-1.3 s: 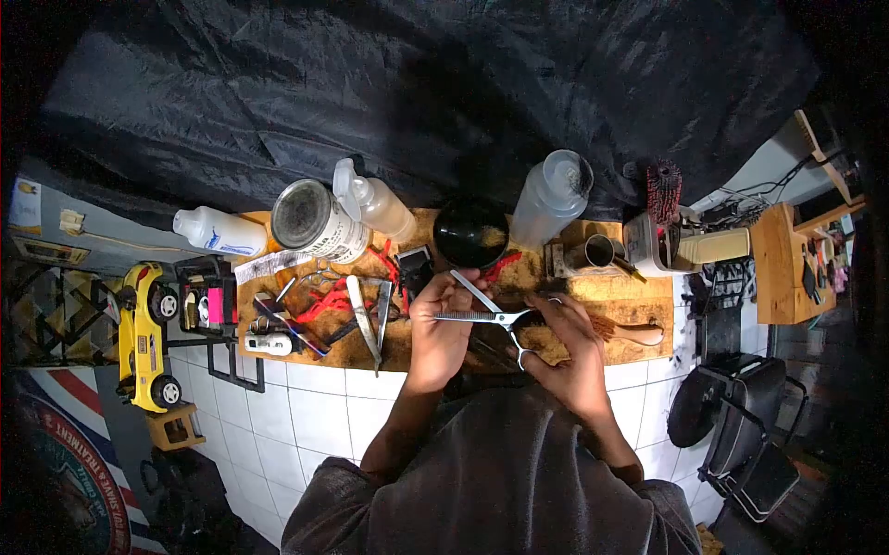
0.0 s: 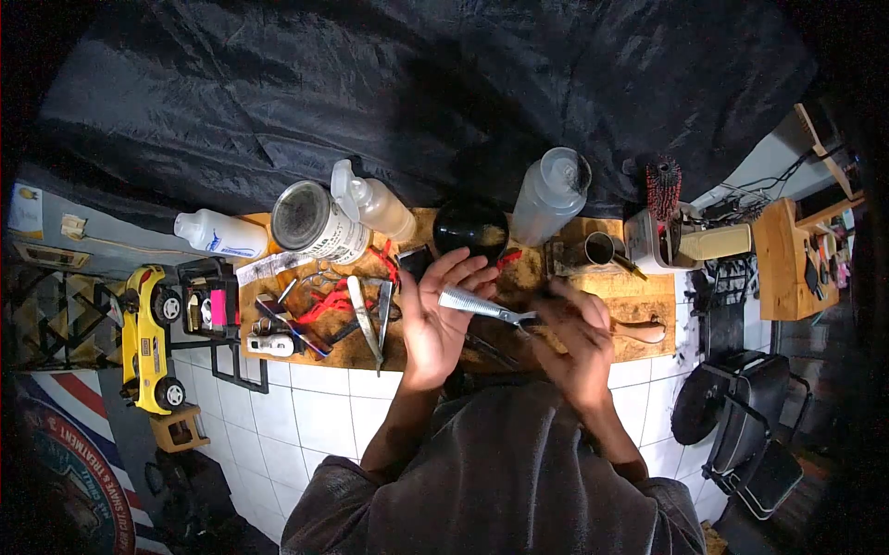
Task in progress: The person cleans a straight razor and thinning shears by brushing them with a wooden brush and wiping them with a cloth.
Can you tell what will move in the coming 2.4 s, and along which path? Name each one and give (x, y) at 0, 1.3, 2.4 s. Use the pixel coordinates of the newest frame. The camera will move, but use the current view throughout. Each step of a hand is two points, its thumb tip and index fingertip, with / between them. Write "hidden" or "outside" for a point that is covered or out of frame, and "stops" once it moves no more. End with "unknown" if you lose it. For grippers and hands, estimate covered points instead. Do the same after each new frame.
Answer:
silver thinning shears: (508, 316) (520, 364) (565, 373)
left hand: (398, 272)/(463, 252) (481, 295)/(520, 310) (547, 339)/(558, 340)
right hand: (538, 331)/(547, 300) (579, 370)/(481, 418) (583, 441)/(586, 389)

